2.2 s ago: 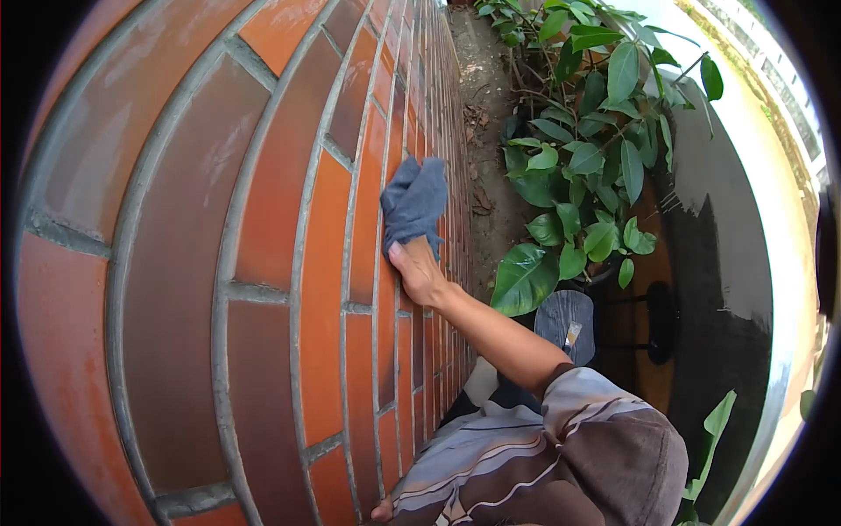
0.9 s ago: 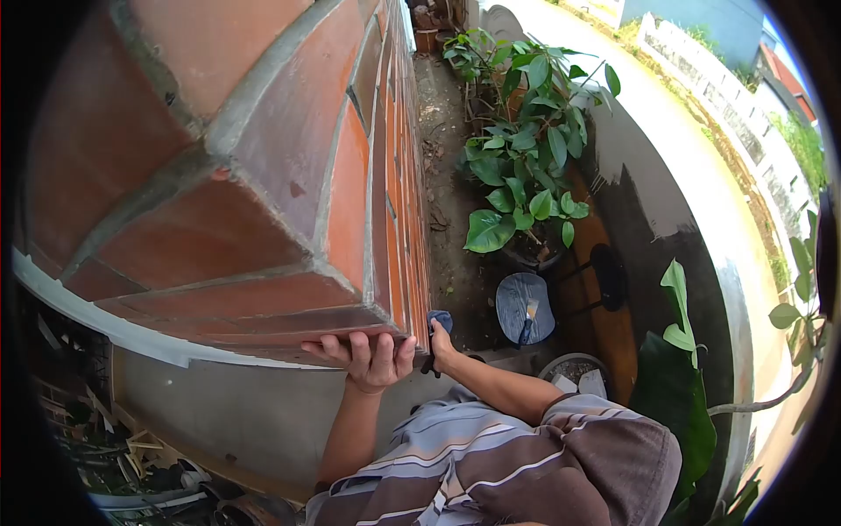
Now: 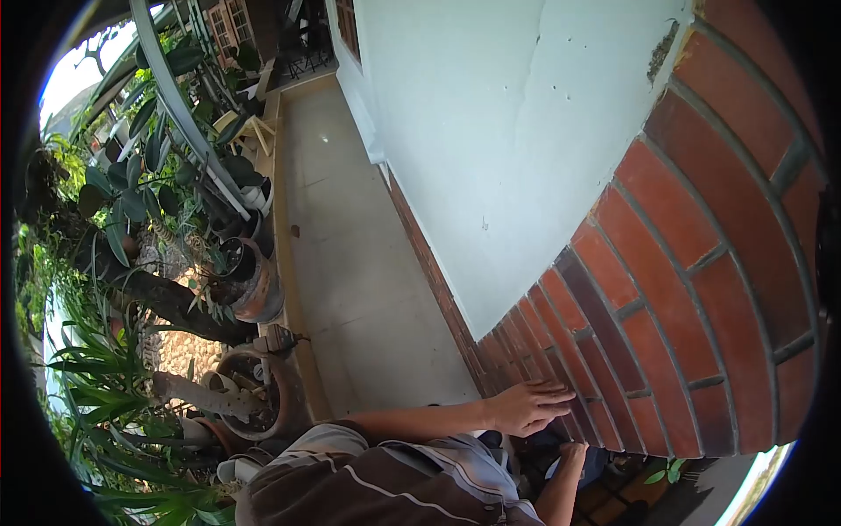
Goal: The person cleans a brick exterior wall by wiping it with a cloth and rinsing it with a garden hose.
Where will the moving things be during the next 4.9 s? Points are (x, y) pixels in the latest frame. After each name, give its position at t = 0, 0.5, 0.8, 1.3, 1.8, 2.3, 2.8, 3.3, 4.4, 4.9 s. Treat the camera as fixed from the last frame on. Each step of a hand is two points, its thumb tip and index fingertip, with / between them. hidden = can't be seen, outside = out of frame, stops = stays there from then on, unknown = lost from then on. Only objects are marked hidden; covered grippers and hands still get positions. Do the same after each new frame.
dark blue-grey cloth: hidden hidden hidden hidden hidden hidden (646, 464) (675, 463) (660, 461) (678, 469)
left hand: (550, 421)/(567, 410) (513, 413)/(522, 405) (530, 426)/(540, 417) (552, 439)/(551, 435) unknown
right hand: (598, 415)/(593, 398) (601, 426)/(597, 415) (625, 419)/(624, 405) (621, 427)/(619, 412) (623, 428)/(618, 415) (639, 440)/(638, 421) (631, 440)/(637, 429) (662, 442)/(656, 439) (655, 441)/(645, 444) (657, 450)/(673, 442)

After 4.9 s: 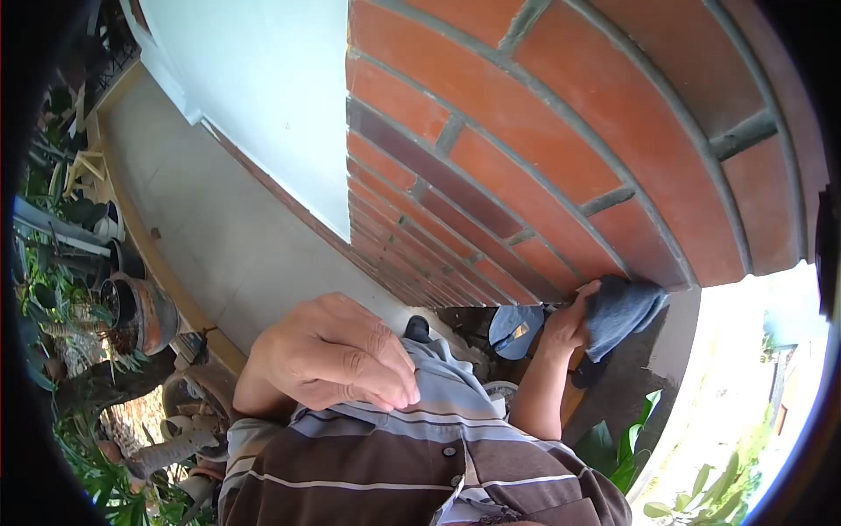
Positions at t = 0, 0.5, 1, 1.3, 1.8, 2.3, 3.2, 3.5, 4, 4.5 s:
dark blue-grey cloth: (620, 313) (618, 311) (603, 311) (602, 310) (604, 310) (606, 308) (606, 308) (607, 307) (599, 310) (598, 310)
left hand: (406, 408)/(398, 401) (362, 205)/(379, 218) (344, 200)/(365, 215) (321, 195)/(336, 215) (334, 252)/(321, 225) (317, 248)/(307, 225) (314, 257)/(289, 226) (306, 256)/(283, 227) (291, 246)/(278, 226) (303, 251)/(282, 225)
right hand: (581, 297)/(598, 283) (584, 288)/(588, 277) (571, 290)/(587, 281) (569, 289)/(576, 277) (577, 287)/(576, 276) (574, 288)/(581, 275) (574, 286)/(574, 275) (571, 286)/(574, 277) (561, 291)/(577, 280) (567, 288)/(569, 277)

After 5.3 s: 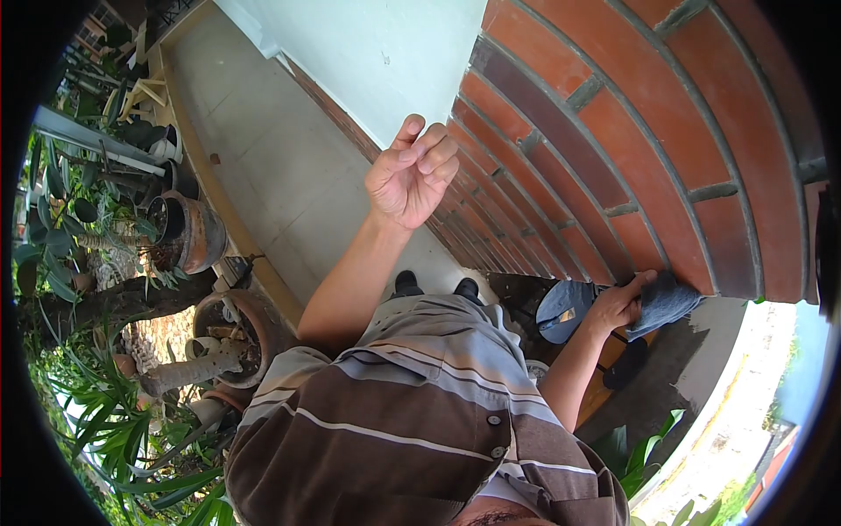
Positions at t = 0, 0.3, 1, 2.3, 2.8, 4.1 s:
left hand: (413, 155)/(409, 135) (415, 153)/(422, 125) (413, 147)/(409, 147) (419, 172)/(403, 155) (414, 168)/(402, 152) (429, 156)/(435, 164)
right hand: (642, 272)/(647, 264) (640, 271)/(644, 265) (626, 279)/(643, 269) (622, 272)/(621, 255) unknown

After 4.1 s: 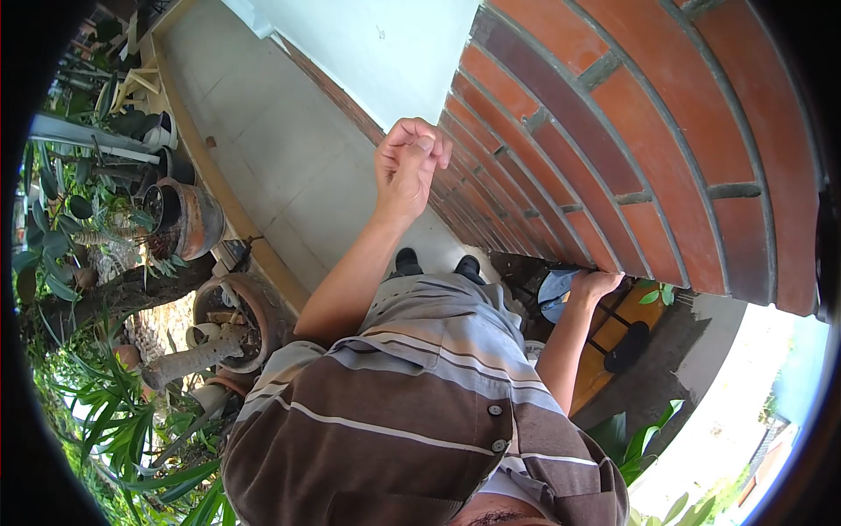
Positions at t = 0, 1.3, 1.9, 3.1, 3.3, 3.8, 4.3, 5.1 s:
dark blue-grey cloth: hidden hidden (513, 227) (470, 226) (517, 251) (586, 308) (612, 327) (605, 314)
left hand: (426, 136)/(432, 144) (401, 169)/(382, 154) (426, 184)/(433, 178) (484, 235)/(498, 209) (513, 249)/(530, 240) (599, 291)/(593, 289) (590, 317)/(587, 305) (616, 321)/(617, 319)
right hand: (623, 256)/(620, 241) (616, 255)/(612, 241) (511, 245)/(525, 244) (501, 263)/(517, 250) (513, 279)/(540, 252) (619, 323)/(614, 320) (648, 344)/(641, 341) (619, 328)/(613, 334)

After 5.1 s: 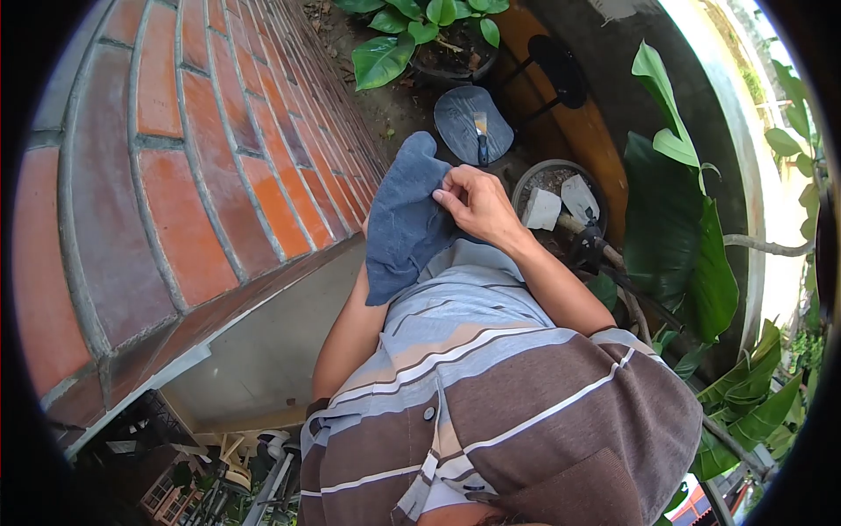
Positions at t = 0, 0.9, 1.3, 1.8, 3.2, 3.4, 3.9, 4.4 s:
dark blue-grey cloth: (407, 217) (453, 218) (425, 253) (345, 325) (247, 417) (234, 419) (224, 438) (210, 448)
left hand: (422, 200)/(436, 175) (448, 227)/(454, 186) (407, 272)/(396, 264) (334, 335)/(326, 333) (264, 432)/(264, 432) (248, 437)/(248, 436) (234, 452)/(234, 451) (220, 460)/(221, 458)
right hand: (439, 190)/(452, 192) (462, 232)/(453, 203) (451, 254)/(452, 227) (368, 336)/(358, 312) (228, 405)/(225, 401) (220, 403)/(218, 398) (213, 423)/(207, 418) (195, 433)/(195, 432)

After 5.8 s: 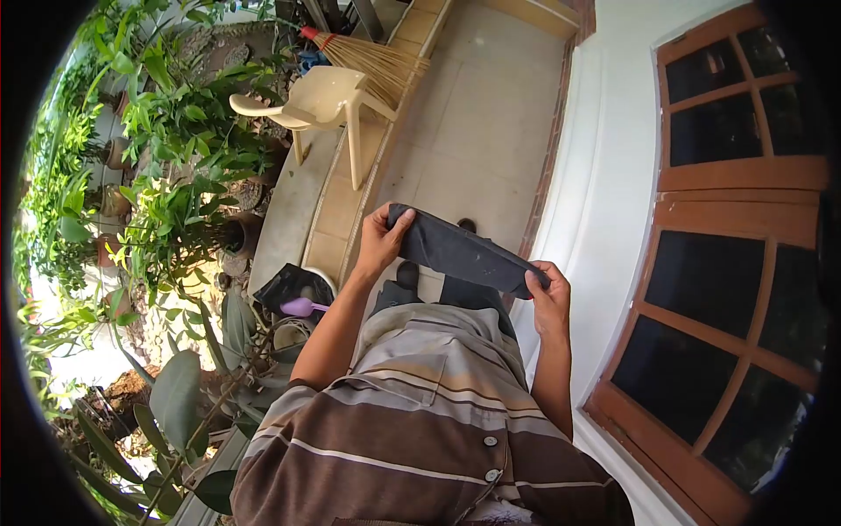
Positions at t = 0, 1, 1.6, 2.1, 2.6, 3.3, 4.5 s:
dark blue-grey cloth: (463, 254) outside outside outside outside outside outside
left hand: (413, 210)/(412, 222) outside outside outside outside outside outside
right hand: (528, 271)/(528, 265) (539, 4)/(538, 4) outside outside outside outside outside

